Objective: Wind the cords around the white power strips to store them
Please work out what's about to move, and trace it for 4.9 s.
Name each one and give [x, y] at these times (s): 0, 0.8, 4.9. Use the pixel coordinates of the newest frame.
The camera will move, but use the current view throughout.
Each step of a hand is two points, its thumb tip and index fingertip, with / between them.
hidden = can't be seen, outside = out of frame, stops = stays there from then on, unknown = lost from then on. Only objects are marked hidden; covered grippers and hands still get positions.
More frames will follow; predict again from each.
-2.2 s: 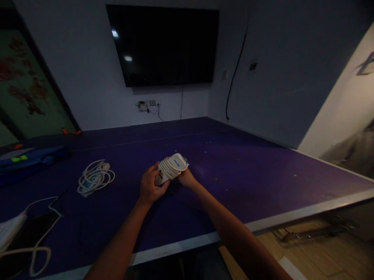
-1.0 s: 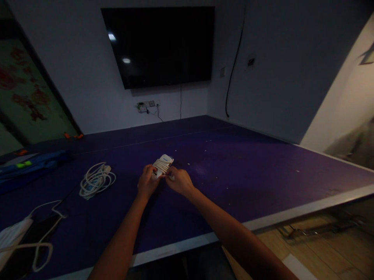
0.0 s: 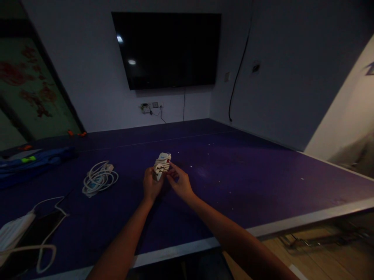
left hand: [164, 173]/[158, 170] [167, 176]/[163, 169] [182, 194]/[181, 172]
right hand: [168, 176]/[167, 164] [161, 183]/[163, 173] unknown

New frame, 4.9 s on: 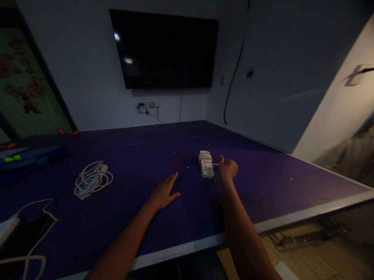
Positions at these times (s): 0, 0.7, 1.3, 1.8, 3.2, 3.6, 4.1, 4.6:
white power strip with blue sockets: [91, 181] [91, 181] [91, 181] [91, 181] [112, 173] [140, 170] [157, 177] [156, 178]
left hand: [179, 194]/[177, 173] [179, 194]/[178, 174] [179, 194]/[178, 174] [159, 175]/[155, 167] [117, 179]/[99, 175] [142, 178]/[129, 167] [158, 182]/[150, 168] [147, 166]/[146, 164]

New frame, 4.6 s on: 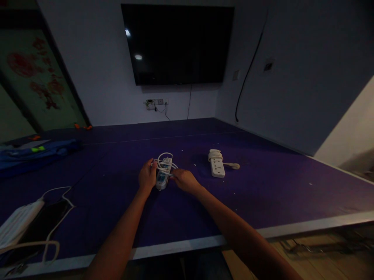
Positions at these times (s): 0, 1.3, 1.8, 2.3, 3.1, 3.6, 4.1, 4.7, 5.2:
white power strip with blue sockets: [163, 174] [168, 187] stops
left hand: [155, 162]/[154, 160] [167, 171]/[161, 170] [154, 167]/[155, 166] [152, 167]/[153, 168] [163, 176]/[161, 168] [163, 166]/[163, 166] [148, 162]/[149, 169] [144, 161]/[146, 166] [158, 163]/[158, 165]
right hand: [171, 178]/[170, 178] [194, 154]/[187, 157] [195, 153]/[188, 160] [191, 156]/[194, 166] [189, 163]/[188, 168] [181, 163]/[181, 166] [177, 174]/[176, 157] [180, 169]/[179, 158] [178, 171]/[181, 152]

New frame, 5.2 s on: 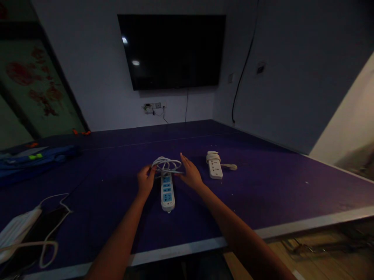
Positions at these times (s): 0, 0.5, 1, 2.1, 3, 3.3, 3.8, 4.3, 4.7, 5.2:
left hand: [156, 167]/[156, 169] [149, 164]/[150, 169] [151, 166]/[150, 163] [149, 165]/[153, 169] [160, 171]/[153, 163] [163, 176]/[161, 168] [156, 167]/[154, 163] [162, 168]/[160, 165] [171, 172]/[170, 168] [164, 169]/[162, 167]
right hand: [176, 174]/[179, 155] [179, 167]/[176, 171] [179, 166]/[177, 170] [180, 164]/[178, 166] [188, 162]/[184, 163] [191, 161]/[185, 162] [191, 163]/[188, 161] [179, 172]/[174, 169] [175, 175]/[170, 169] [187, 170]/[186, 164]

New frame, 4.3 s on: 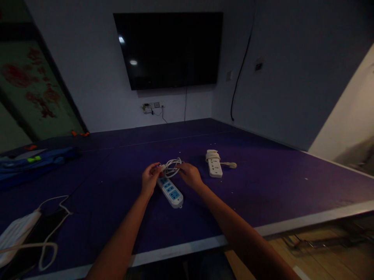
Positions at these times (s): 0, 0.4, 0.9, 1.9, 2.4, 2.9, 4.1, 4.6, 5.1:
white power strip with blue sockets: [171, 191] [172, 192] [171, 192] [169, 191] [171, 201] [171, 194] [168, 191] stops
left hand: [162, 168]/[159, 165] [171, 172]/[170, 168] [163, 169]/[162, 167] [159, 169]/[155, 165] unknown
right hand: [179, 171]/[173, 168] [175, 174]/[169, 169] [187, 170]/[185, 163] [188, 169]/[180, 158] [165, 188]/[154, 187] [189, 161]/[186, 157] [202, 156]/[201, 154] [199, 158]/[197, 158] [198, 161]/[202, 156]

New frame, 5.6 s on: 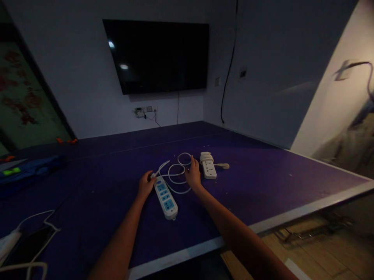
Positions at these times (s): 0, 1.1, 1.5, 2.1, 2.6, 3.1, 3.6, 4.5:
white power strip with blue sockets: [166, 198] [134, 203] [122, 206] [131, 193] [123, 199] [122, 200] [131, 193] [142, 189]
left hand: [155, 177]/[153, 171] [142, 194]/[155, 181] [151, 185]/[151, 182] [143, 161]/[140, 162] [170, 163]/[166, 165] [148, 139]/[145, 142] [124, 134]/[122, 136] [62, 144]/[48, 151]
right hand: [187, 169]/[191, 156] [196, 168]/[199, 155] [187, 149]/[190, 140] [192, 124]/[196, 117] [181, 125]/[183, 119] [163, 138]/[166, 128] [146, 163]/[161, 134] [159, 150]/[161, 156]

